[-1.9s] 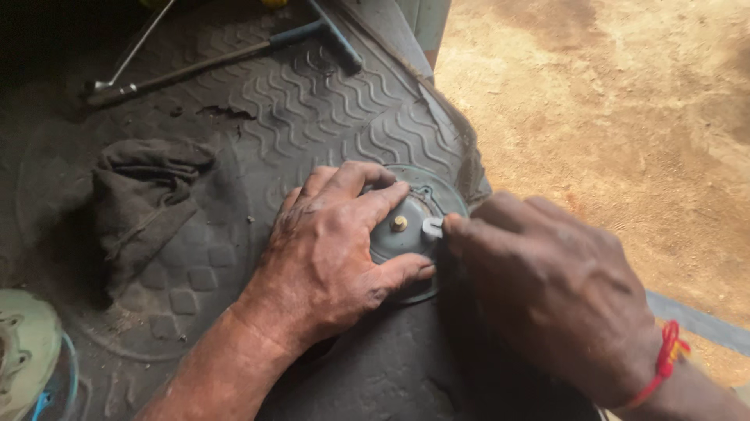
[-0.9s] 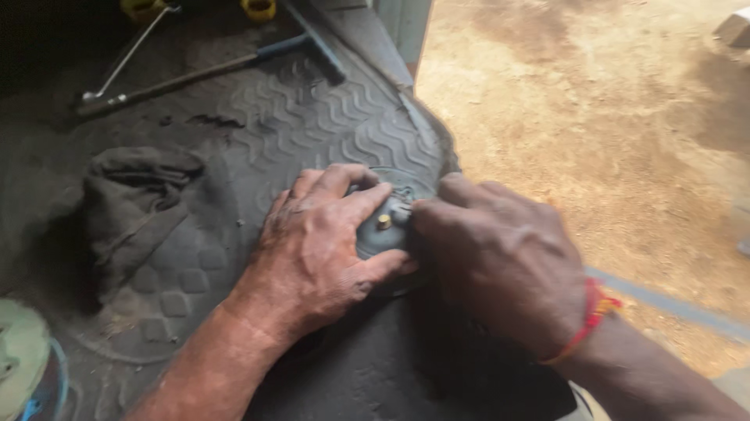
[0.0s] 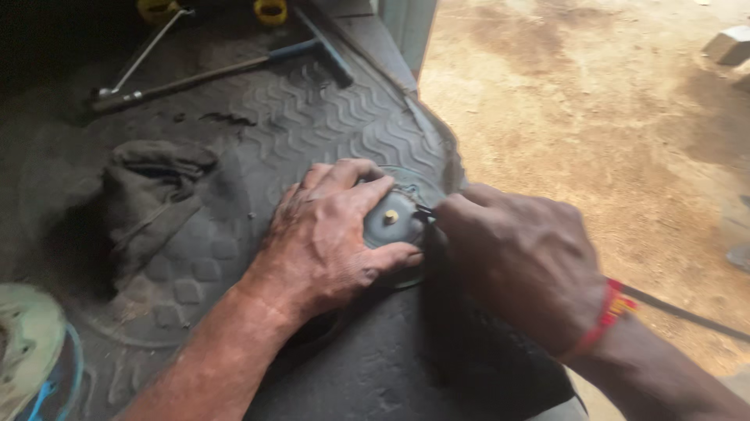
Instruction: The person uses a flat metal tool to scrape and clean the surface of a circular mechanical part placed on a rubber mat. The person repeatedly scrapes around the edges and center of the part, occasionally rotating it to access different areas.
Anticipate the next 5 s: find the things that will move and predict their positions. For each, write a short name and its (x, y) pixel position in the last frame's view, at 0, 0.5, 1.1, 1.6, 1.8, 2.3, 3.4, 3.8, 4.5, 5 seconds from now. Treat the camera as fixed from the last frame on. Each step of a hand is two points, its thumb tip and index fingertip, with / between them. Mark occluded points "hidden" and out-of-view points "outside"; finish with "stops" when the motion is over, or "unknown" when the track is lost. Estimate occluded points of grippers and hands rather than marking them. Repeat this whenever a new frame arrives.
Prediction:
grey-green circular plate with brass stud: (393, 222) (393, 227) (394, 224) (391, 224) (395, 225) (391, 224) (392, 227) (392, 227) (391, 225) (384, 238)
flat metal hacksaw blade: (635, 295) (641, 304) (660, 332) (645, 287) (647, 287) (653, 288) (455, 209) (454, 221) (440, 249) (470, 245)
left hand: (408, 260)/(383, 184) (414, 264)/(388, 182) (414, 263)/(384, 181) (416, 260)/(379, 182) (416, 261)/(384, 181) (417, 257)/(384, 179) (414, 264)/(383, 180) (413, 266)/(380, 178) (411, 259)/(377, 176) (387, 232)/(379, 226)
right hand: (450, 229)/(458, 225) (484, 237)/(454, 202) (461, 238)/(424, 200) (454, 243)/(413, 207) (464, 250)/(406, 206) (453, 234)/(415, 196) (442, 219)/(414, 199) (453, 232)/(428, 204) (458, 263)/(434, 231) (477, 262)/(457, 219)

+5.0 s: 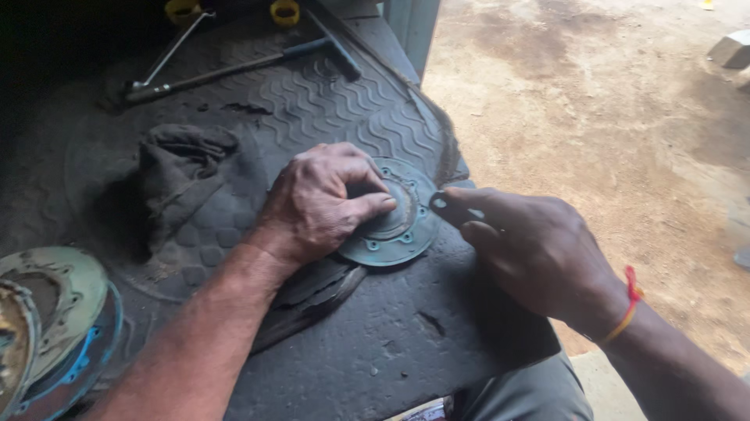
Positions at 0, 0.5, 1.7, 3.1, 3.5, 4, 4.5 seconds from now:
grey-green circular plate with brass stud: (384, 210) (373, 199) (373, 199) (371, 201) (370, 191) stops
flat metal hacksaw blade: (459, 213) (629, 285) (589, 242) (583, 241) (582, 234) (589, 243) (588, 239)
left hand: (387, 205)/(380, 200) (407, 230)/(375, 169) (400, 247)/(378, 153) (399, 249)/(376, 154) (401, 245)/(373, 156) (399, 247)/(374, 156) (401, 252)/(378, 146)
right hand: (465, 228)/(448, 190) (451, 200)/(433, 181) (432, 205)/(421, 188) (435, 201)/(413, 190) (429, 198)/(416, 187) (440, 195)/(421, 182) (433, 190)/(417, 180)

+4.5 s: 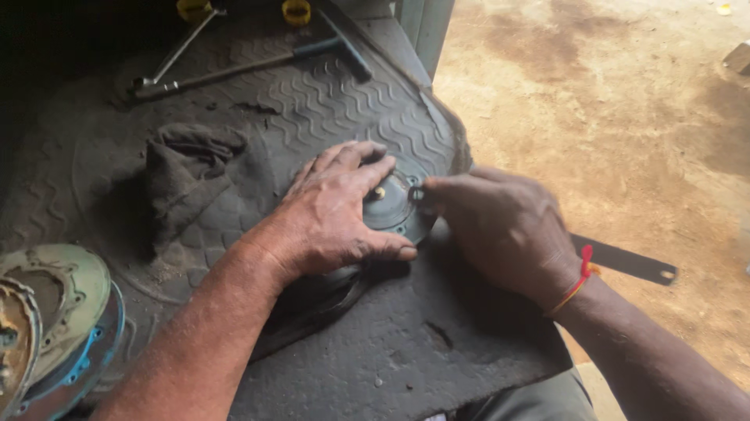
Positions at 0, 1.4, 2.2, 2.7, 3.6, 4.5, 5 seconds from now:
grey-green circular plate with brass stud: (382, 199) (384, 198) (378, 203) (380, 205) (215, 31) (386, 214) (388, 217)
flat metal hacksaw blade: (605, 256) (606, 248) (593, 243) (605, 273) (604, 278) (625, 302) (626, 259)
left hand: (409, 261)/(388, 153) (407, 260)/(388, 158) (405, 263)/(385, 157) (405, 244)/(374, 143) (289, 65)/(263, 61) (357, 184)/(340, 158) (396, 267)/(386, 175)
right hand: (444, 200)/(428, 188) (442, 209)/(431, 198) (442, 218)/(417, 205) (455, 194)/(448, 177) (454, 191)/(455, 177) (459, 211)/(459, 158) (461, 246)/(439, 215)

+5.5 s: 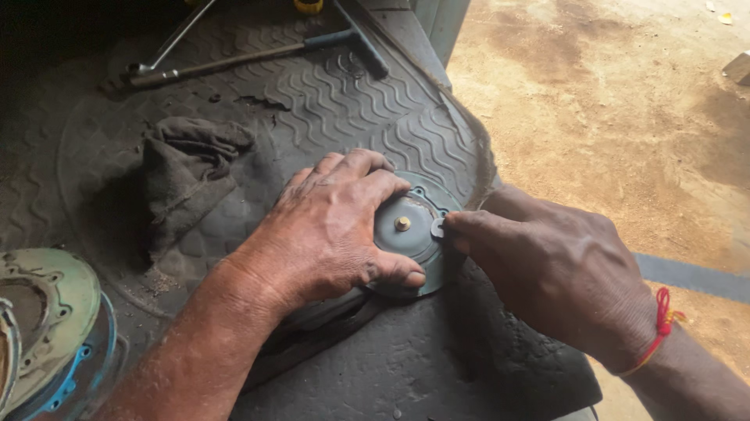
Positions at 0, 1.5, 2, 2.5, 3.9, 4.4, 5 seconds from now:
flat metal hacksaw blade: (659, 270) (625, 231) (610, 222) (617, 219) (583, 161) (580, 154) (549, 140)
left hand: (415, 284)/(399, 182) (385, 280)/(383, 178) (383, 286)/(377, 131) (382, 285)/(371, 118) (379, 288)/(371, 124) (377, 290)/(364, 123) (388, 287)/(369, 119)
right hand: (450, 240)/(440, 216) (437, 222)/(424, 217) (422, 218)/(407, 211) (424, 213)/(413, 206) (407, 195)/(400, 198) (406, 199)/(395, 191) (384, 202)/(373, 211)

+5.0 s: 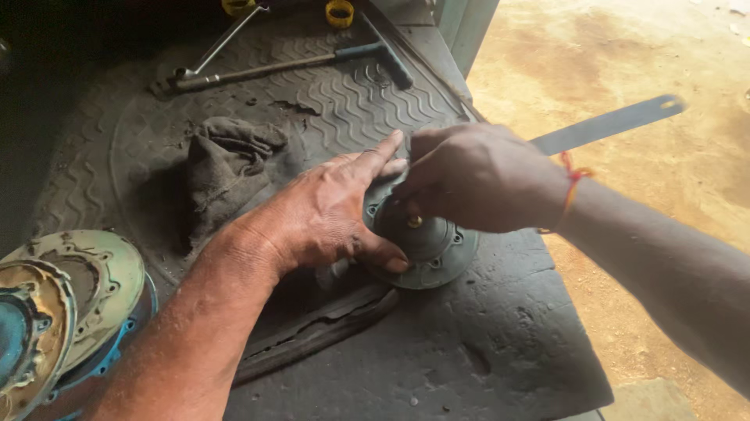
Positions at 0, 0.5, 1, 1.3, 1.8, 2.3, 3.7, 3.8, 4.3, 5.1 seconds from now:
grey-green circular plate with brass stud: (417, 228) (421, 227) (420, 230) (416, 229) (417, 227) (414, 230) (414, 230) (414, 230) (416, 228) (436, 201)
flat metal hacksaw blade: (565, 139) (581, 144) (565, 135) (607, 182) (639, 284) (638, 286) (639, 290) (637, 289) (640, 288) (690, 337)
left hand: (410, 274)/(395, 120) (398, 273)/(387, 125) (407, 275)/(391, 118) (401, 271)/(395, 126) (388, 206)/(389, 190) (379, 179)/(365, 175) (352, 172)/(351, 179) (341, 163)/(333, 176) (377, 261)/(396, 169) (423, 199)/(388, 181)
right hand: (407, 195)/(397, 204) (418, 196)/(419, 194) (403, 199)/(398, 199) (430, 191)/(421, 184) (469, 273)/(460, 242) (466, 277)/(458, 243) (464, 277)/(456, 242) (464, 276)/(456, 242) (465, 275)/(458, 237) (499, 291)/(486, 241)

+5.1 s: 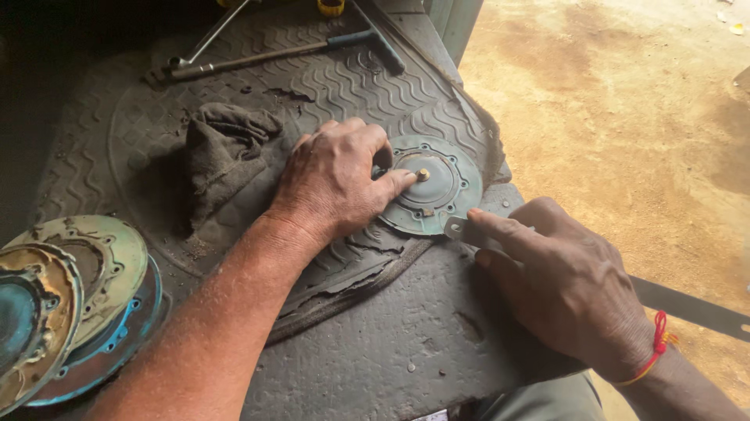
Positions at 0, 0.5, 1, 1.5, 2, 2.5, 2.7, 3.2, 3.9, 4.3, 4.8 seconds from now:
flat metal hacksaw blade: (654, 296) (662, 299) (664, 308) (663, 260) (655, 201) (642, 175) (631, 180) (647, 163) (639, 156) (631, 148) (625, 144)
left hand: (414, 182)/(380, 167) (422, 183)/(431, 161) (430, 174)/(409, 167) (414, 240)/(406, 148) (407, 251)/(408, 148) (407, 248)/(410, 149) (406, 248)/(408, 150) (401, 247)/(399, 148) (407, 245)/(406, 148) stops
right hand: (485, 265)/(472, 218) (484, 267)/(475, 219) (491, 255)/(476, 213) (485, 227)/(476, 205) (473, 225)/(454, 211) (464, 232)/(445, 220) (457, 226)/(433, 216) (458, 223)/(430, 219) (475, 221)/(451, 208) (467, 225)/(445, 210) (464, 221)/(437, 213)

